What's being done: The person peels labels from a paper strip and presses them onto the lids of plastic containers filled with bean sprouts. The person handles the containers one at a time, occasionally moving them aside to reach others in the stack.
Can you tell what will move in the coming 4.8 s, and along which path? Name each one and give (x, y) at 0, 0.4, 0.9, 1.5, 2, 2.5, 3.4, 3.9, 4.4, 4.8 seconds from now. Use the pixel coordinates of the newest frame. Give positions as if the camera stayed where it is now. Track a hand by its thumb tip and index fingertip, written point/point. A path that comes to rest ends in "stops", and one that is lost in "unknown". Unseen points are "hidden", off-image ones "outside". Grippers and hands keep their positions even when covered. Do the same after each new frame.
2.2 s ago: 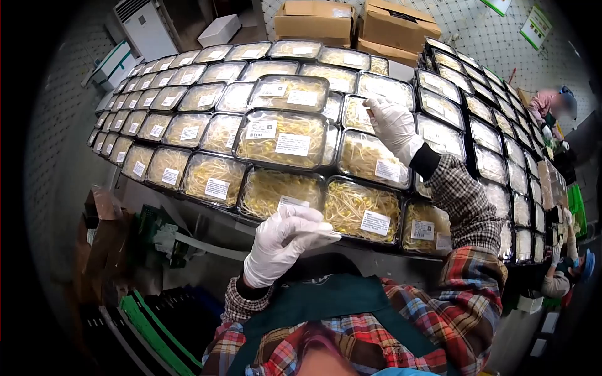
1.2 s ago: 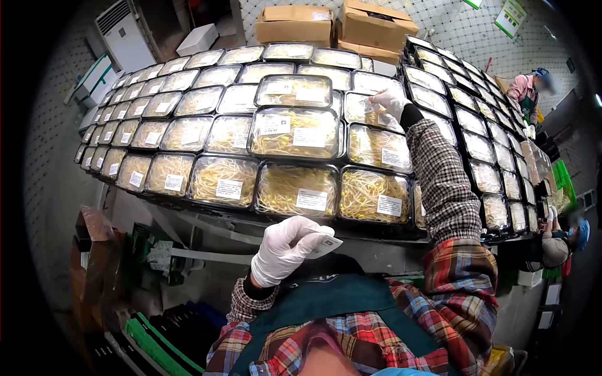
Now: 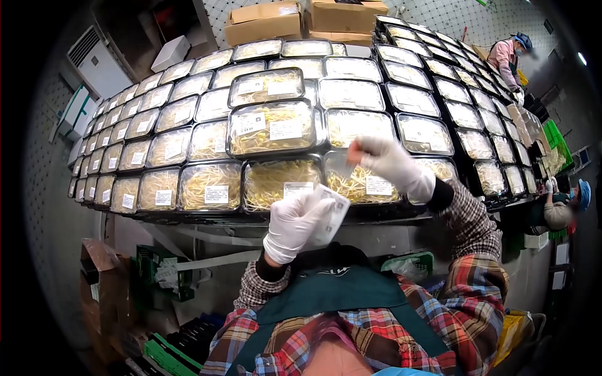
white paper label strip: (327, 216) (320, 233) (333, 244) (333, 245) (290, 241) (269, 249) (279, 272) (239, 248) (230, 237) (223, 237)
lidded container of bean sprouts: (272, 128) (272, 128) (272, 128) (272, 128) (272, 128) (321, 110) (400, 124) stops
lidded container of bean sprouts: (267, 86) (267, 86) (267, 86) (267, 86) (267, 86) (311, 68) (390, 85) stops
white barcode label: (339, 163) (340, 126) stops
white barcode label: hidden hidden hidden hidden hidden hidden (300, 170) (261, 185) stops
white barcode label: hidden hidden hidden hidden hidden hidden hidden hidden (230, 222) (258, 125)
left hand: (330, 203)/(326, 200) (318, 229)/(324, 211) (340, 219)/(330, 227) (330, 240)/(332, 234) (290, 237)/(296, 224) (267, 237)/(267, 220) (280, 265)/(284, 255) (233, 240)/(234, 234) (223, 220)/(221, 227) (223, 231)/(227, 219)
right hand: (351, 158)/(347, 153) (342, 127)/(350, 117) (362, 200)/(360, 197) (364, 173)/(365, 170) (342, 145)/(348, 130) (346, 66)/(345, 72) (305, 165)/(310, 165) (260, 184)/(265, 170) (233, 228)/(239, 221) (263, 120)/(271, 119)

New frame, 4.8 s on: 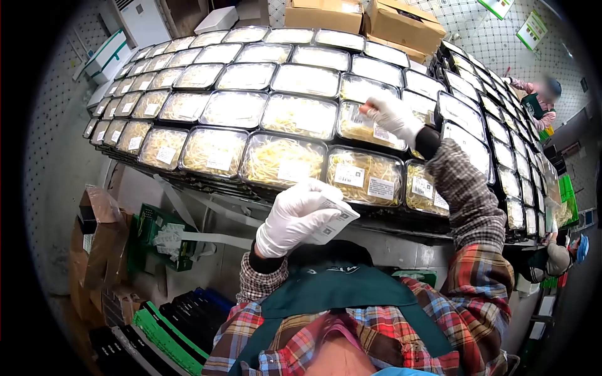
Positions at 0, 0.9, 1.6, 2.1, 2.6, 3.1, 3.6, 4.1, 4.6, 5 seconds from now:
white paper label strip: (333, 220) (328, 190) (334, 192) (317, 163) (317, 177) (318, 144) (331, 150) (309, 155) (261, 202) (230, 203)
white barcode label: hidden hidden hidden (320, 153) (367, 67) (368, 67) (368, 67) (368, 67) (368, 67) hidden
left hand: (336, 214)/(343, 202) (324, 179)/(327, 172) (333, 196)/(343, 182) (315, 147)/(311, 150) (311, 182)/(318, 160) (318, 134)/(314, 139) (325, 150)/(326, 152) (303, 156)/(303, 147) (264, 180)/(265, 181) (232, 196)/(230, 195)
right hand: (363, 112)/(369, 113) (363, 115)/(368, 106) (362, 87)/(369, 88) (329, 161)/(321, 152) (370, 63)/(377, 65) (339, 105)/(324, 106) (387, 41)/(391, 45) (386, 49)/(387, 45) (285, 130)/(283, 132) (241, 187)/(236, 182)

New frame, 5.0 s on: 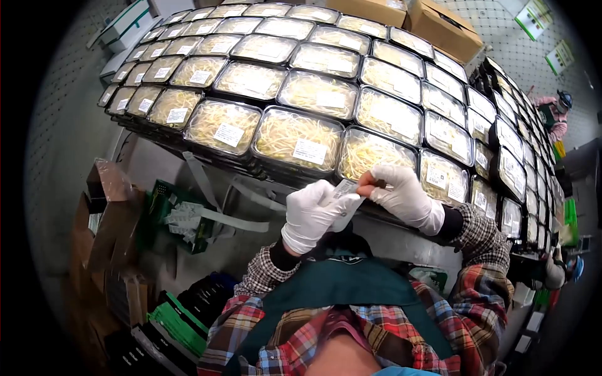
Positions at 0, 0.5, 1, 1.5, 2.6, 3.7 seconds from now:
white paper label strip: (344, 207) (329, 219) (338, 214) (343, 170) (346, 154) (329, 152)
white barcode label: (345, 189) (361, 156) (367, 157) stops
white barcode label: hidden hidden hidden hidden (350, 139) (387, 50)
left hand: (343, 198)/(337, 195) (334, 209)/(341, 190) (348, 203)/(355, 198) (343, 158)/(346, 156) (342, 134)/(333, 142) (320, 147)/(323, 132)
right hand: (365, 192)/(360, 185) (366, 149)/(375, 144) (393, 115)/(392, 116) (376, 117)/(376, 107) (359, 144)/(356, 141) (390, 48)/(399, 52)

